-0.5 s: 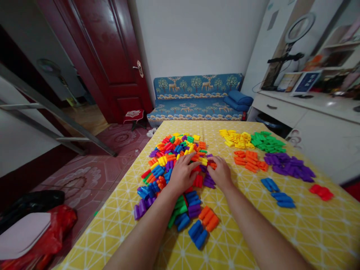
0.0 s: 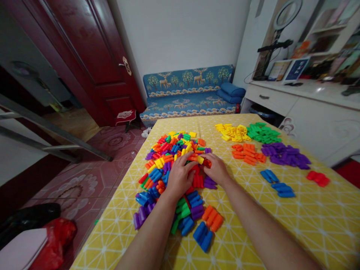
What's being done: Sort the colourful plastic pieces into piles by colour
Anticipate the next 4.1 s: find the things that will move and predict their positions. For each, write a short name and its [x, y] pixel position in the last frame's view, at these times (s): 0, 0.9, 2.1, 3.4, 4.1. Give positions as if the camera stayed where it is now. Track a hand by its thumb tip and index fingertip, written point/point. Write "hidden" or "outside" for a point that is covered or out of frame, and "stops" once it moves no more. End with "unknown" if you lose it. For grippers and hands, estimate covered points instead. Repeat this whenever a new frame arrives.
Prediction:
left hand: [193, 170]/[199, 163] [191, 167]/[196, 159] [194, 168]/[192, 160] [178, 171]/[183, 150] [179, 171]/[186, 155]
right hand: [204, 165]/[198, 156] [206, 161]/[203, 155] [212, 154]/[209, 150] [208, 155]/[204, 155] [208, 155]/[204, 155]

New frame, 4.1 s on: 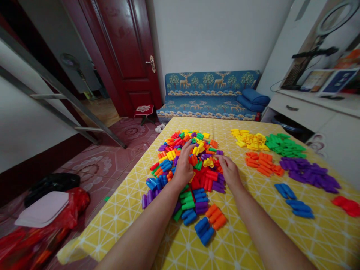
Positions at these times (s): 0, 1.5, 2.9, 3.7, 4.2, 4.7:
yellow plastic piece: [208, 163] [208, 163] [228, 153] hidden hidden hidden
left hand: [189, 166]/[199, 152] [188, 164]/[194, 166] [198, 162]/[203, 156] [202, 167]/[205, 165] stops
right hand: [220, 156]/[215, 157] [219, 158]/[218, 154] [223, 155]/[225, 151] unknown

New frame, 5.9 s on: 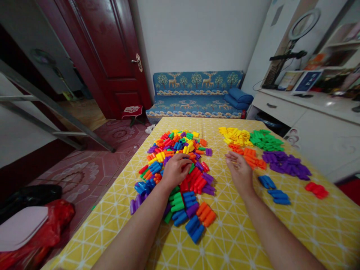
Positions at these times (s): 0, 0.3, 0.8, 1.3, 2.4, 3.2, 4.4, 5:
red plastic pieces: hidden [197, 182] [197, 182] [198, 180] [209, 158] [200, 163] [195, 159] [196, 160]
left hand: [189, 165]/[193, 164] [189, 165]/[193, 164] [189, 164]/[193, 164] [189, 164]/[193, 163] [193, 166]/[194, 160] [194, 168]/[192, 162] [192, 163]/[190, 157] [195, 167]/[191, 158]
right hand: [228, 160]/[229, 152] [201, 175]/[198, 164] [210, 172]/[205, 161] [198, 183]/[192, 170] [200, 159]/[207, 152] [196, 169]/[199, 150] [196, 163]/[193, 156] [197, 163]/[197, 155]

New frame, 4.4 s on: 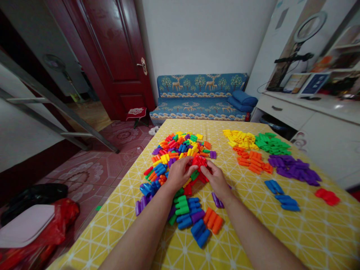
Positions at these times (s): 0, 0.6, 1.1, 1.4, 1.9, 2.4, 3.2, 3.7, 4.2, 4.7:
red plastic pieces: [200, 161] [201, 163] [202, 163] [205, 162] [206, 162] [205, 163] [278, 161] [340, 199] [338, 202] [335, 206]
right hand: [201, 166]/[198, 159] [202, 165]/[202, 157] [201, 167]/[203, 162] [205, 165]/[206, 161] [206, 164]/[208, 161] [201, 167]/[203, 158] [281, 162]/[288, 158] [329, 191]/[338, 189] [312, 186]/[313, 187] [199, 170]/[199, 159]

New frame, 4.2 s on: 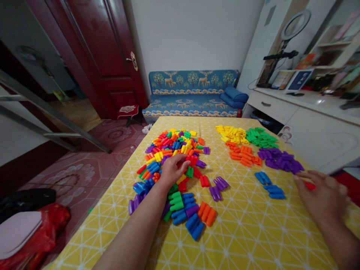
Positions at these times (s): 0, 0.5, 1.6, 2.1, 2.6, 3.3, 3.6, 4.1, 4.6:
red plastic piece: [191, 160] [190, 160] hidden [325, 199] stops
red plastic piece: hidden hidden hidden hidden [186, 166] [189, 167] [191, 168] [193, 169] [193, 158]
left hand: [189, 162]/[188, 158] [189, 162]/[188, 157] [188, 161]/[190, 162] [188, 161]/[191, 161] [185, 166]/[189, 161] [186, 172]/[189, 162] [185, 171]/[193, 164] [191, 166]/[192, 160] [187, 160]/[186, 157]
right hand: [296, 176]/[296, 176] [193, 166]/[193, 155] [286, 176]/[291, 177] [204, 181]/[201, 166] [198, 168]/[195, 161] [199, 173]/[189, 159] [199, 175]/[189, 159] [193, 175]/[193, 167] [201, 161]/[201, 163]

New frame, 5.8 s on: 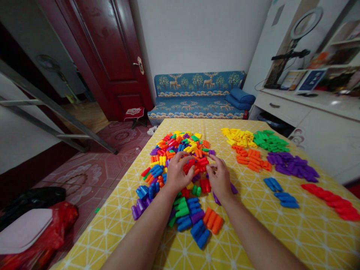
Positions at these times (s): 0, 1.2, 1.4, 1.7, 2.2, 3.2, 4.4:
red plastic piece: [196, 165] [200, 165] [201, 164] [200, 164] [202, 164] hidden [315, 194]
left hand: [193, 165]/[195, 160] [192, 167]/[193, 161] [192, 166]/[191, 164] [192, 165]/[191, 165] [192, 165]/[190, 165] [192, 166]/[190, 166] [190, 170]/[198, 161]
right hand: [210, 166]/[209, 156] [204, 168]/[204, 161] [204, 166]/[203, 162] [203, 166]/[201, 163] [206, 165]/[204, 162] unknown

